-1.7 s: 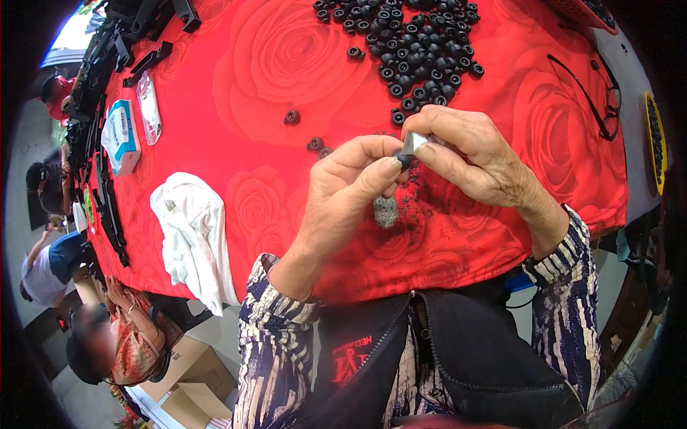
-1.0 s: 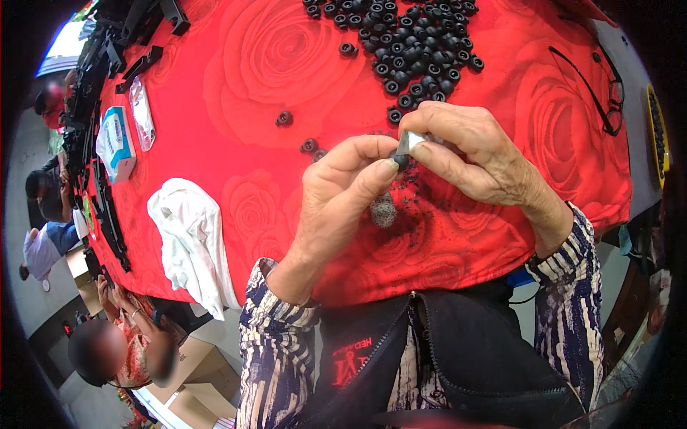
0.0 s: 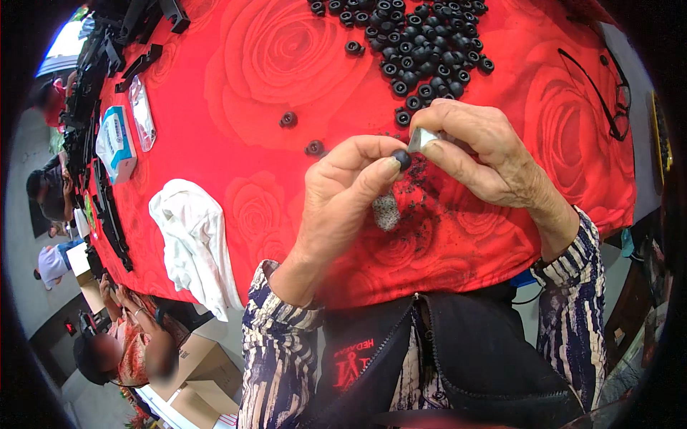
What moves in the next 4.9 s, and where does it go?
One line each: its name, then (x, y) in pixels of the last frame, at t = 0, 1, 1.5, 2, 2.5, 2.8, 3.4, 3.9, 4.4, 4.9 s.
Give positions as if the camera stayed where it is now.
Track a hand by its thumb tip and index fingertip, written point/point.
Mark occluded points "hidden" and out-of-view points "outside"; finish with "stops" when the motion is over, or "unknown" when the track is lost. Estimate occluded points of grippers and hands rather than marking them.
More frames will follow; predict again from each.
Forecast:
small metal trimming blade: (421, 139) (415, 142) (415, 152) (415, 143) (418, 147) (433, 142) (455, 187) (428, 147) (429, 116) (450, 82)
round black plastic cap: (400, 160) (402, 162) (400, 159) (403, 162) (407, 163) (397, 156) (411, 173) (276, 115) (262, 147) (249, 180)
left hand: (390, 164)/(399, 145) (389, 163)/(401, 147) (388, 160)/(401, 149) (389, 159)/(402, 148) (391, 157)/(403, 147) (384, 151)/(400, 143) (397, 158)/(411, 153) (277, 116)/(270, 112) (328, 129)/(302, 111) (401, 123)/(386, 103)
right hand: (429, 152)/(416, 127) (425, 153)/(415, 133) (425, 156)/(415, 138) (424, 155)/(415, 135) (426, 158)/(417, 140) (424, 162)/(416, 134) (421, 170)/(421, 152) (419, 147)/(417, 134) (422, 121)/(420, 105) (429, 79)/(435, 70)

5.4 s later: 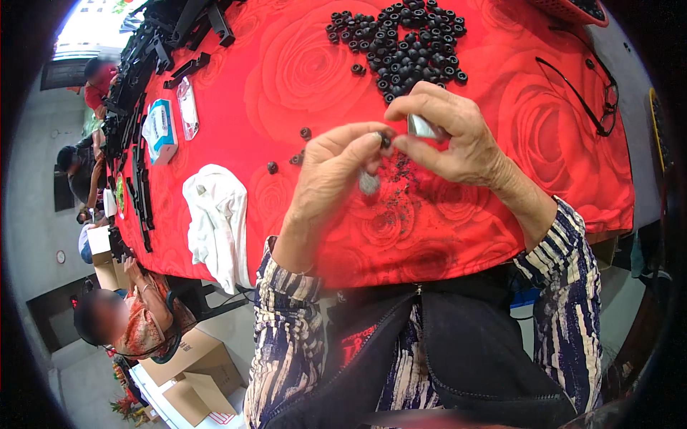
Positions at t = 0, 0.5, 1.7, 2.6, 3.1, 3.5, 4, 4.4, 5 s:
small metal trimming blade: (420, 127) (424, 157) (418, 113) (402, 141) (403, 144) (404, 149) (405, 154) (400, 184) (412, 168)
round black plastic cap: (384, 139) (388, 156) (387, 150) (389, 151) (391, 153) (392, 158) (395, 164) (368, 145) (396, 162)
left hand: (368, 131)/(383, 126) (377, 151)/(390, 152) (385, 162)/(391, 144) (383, 160)/(391, 146) (384, 160)/(393, 148) (384, 158)/(397, 152) (387, 160)/(402, 158) (368, 151)/(386, 149) (388, 155)/(402, 154)
right hand: (405, 138)/(396, 113) (400, 175)/(386, 146) (422, 130)/(408, 106) (409, 149)/(401, 133) (412, 150)/(404, 137) (414, 155)/(407, 143) (412, 161)/(410, 152) (414, 182)/(407, 171) (414, 175)/(395, 149)

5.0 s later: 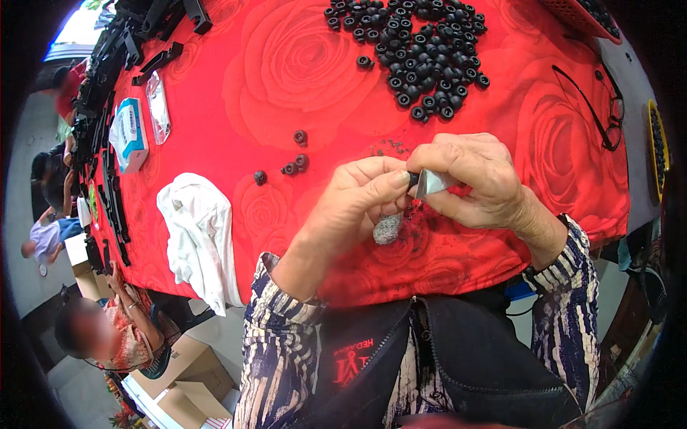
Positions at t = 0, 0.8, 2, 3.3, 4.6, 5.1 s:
small metal trimming blade: (428, 183) (431, 186) (427, 136) (432, 177) (420, 152) (419, 156)
round black plastic cap: (412, 178) (415, 180) (281, 143) stops
round black plastic cap: hidden hidden (413, 130) (408, 171) stops
left hand: (400, 167)/(413, 165) (401, 174)/(413, 168) (365, 146)/(359, 133) (392, 170)/(406, 158) stops
right hand: (428, 190)/(413, 163) (426, 196)/(415, 166) (427, 140)/(420, 117) (417, 179)/(412, 156) (426, 162)/(415, 140) (426, 164)/(413, 141)

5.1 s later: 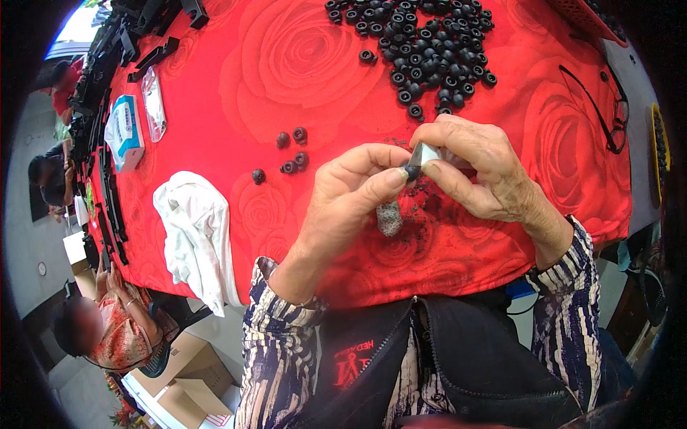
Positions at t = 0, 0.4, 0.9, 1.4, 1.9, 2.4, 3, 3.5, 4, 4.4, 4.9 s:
small metal trimming blade: (424, 154) (424, 161) (424, 178) (437, 177) (434, 205) (421, 119) (442, 172) (429, 176) (447, 185) (446, 170) (421, 150)
round black plastic cap: (411, 172) (411, 176) (403, 167) (417, 180) (413, 173) (283, 118) (272, 125) stops
round black plastic cap: (415, 110) (415, 110) (415, 110) (415, 110) (415, 110) (414, 106) (419, 151) (408, 160) (412, 180) (409, 169) (409, 168)
left hand: (399, 172)/(408, 155) (398, 173)/(410, 161) (386, 165)/(404, 159) (404, 170)/(419, 167) (399, 164)/(421, 163) (292, 123)/(285, 121) (377, 144)/(382, 127) (387, 156)/(403, 144) (398, 174)/(416, 168) (399, 172)/(411, 158) (399, 177)/(404, 155)
right hand: (430, 163)/(418, 139) (432, 169)/(420, 147) (431, 189)/(422, 172) (427, 195)/(415, 162) (430, 192)/(424, 169) (424, 125)/(427, 103) (412, 158)/(430, 134) (418, 177)/(411, 145) (419, 189)/(409, 162) (428, 182)/(417, 145) (429, 162)/(422, 140)

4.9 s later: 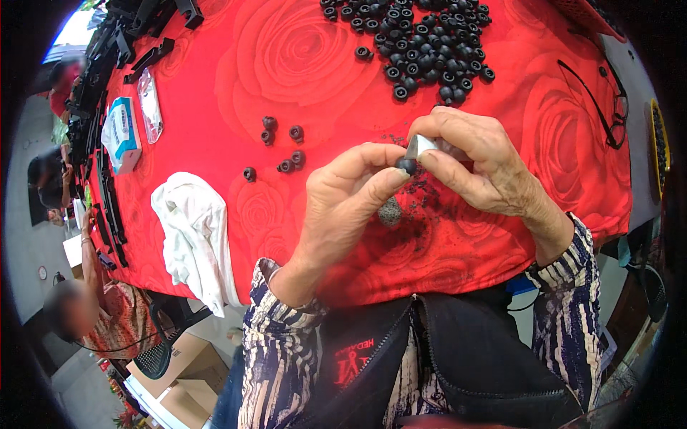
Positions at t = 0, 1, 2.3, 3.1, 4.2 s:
small metal trimming blade: (420, 147) (422, 162) (450, 216) (441, 125) (440, 167)
round black plastic cap: (407, 165) (412, 178) (413, 182) (277, 119) (287, 148)
round black plastic cap: (442, 110) (442, 110) (442, 110) (444, 87) (402, 178)
left hand: (397, 174)/(403, 151) (397, 176)/(410, 165) (398, 174)/(425, 173) (285, 122)/(281, 117) (389, 156)/(393, 140)
right hand: (427, 159)/(420, 136) (428, 169)/(421, 153) (416, 197)/(419, 173) (443, 124)/(440, 99) (416, 183)/(403, 155)

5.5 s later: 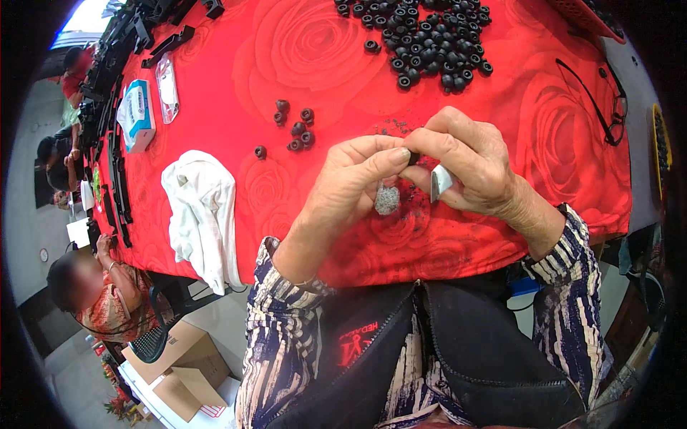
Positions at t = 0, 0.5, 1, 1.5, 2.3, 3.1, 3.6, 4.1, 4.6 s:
small metal trimming blade: (439, 182) (446, 162) (451, 180) (447, 178) (451, 192) (424, 108) (420, 133) (417, 139) (425, 149)
round black plastic cap: (412, 157) (410, 162) (409, 154) (410, 156) (406, 159) (398, 145) (404, 150) (409, 157) (414, 165)
left hand: (397, 153)/(410, 148) (397, 159)/(412, 154) (397, 151)/(410, 142) (396, 153)/(410, 142) (397, 156)/(413, 147) (387, 148)/(399, 133) (392, 155)/(401, 138) unknown
right hand: (412, 171)/(413, 144) (415, 170)/(406, 148) (412, 166)/(412, 146) (416, 170)/(410, 143) (415, 170)/(414, 147) (430, 125)/(425, 97) (428, 141)/(419, 125) (426, 150)/(420, 134) (430, 158)/(426, 147)

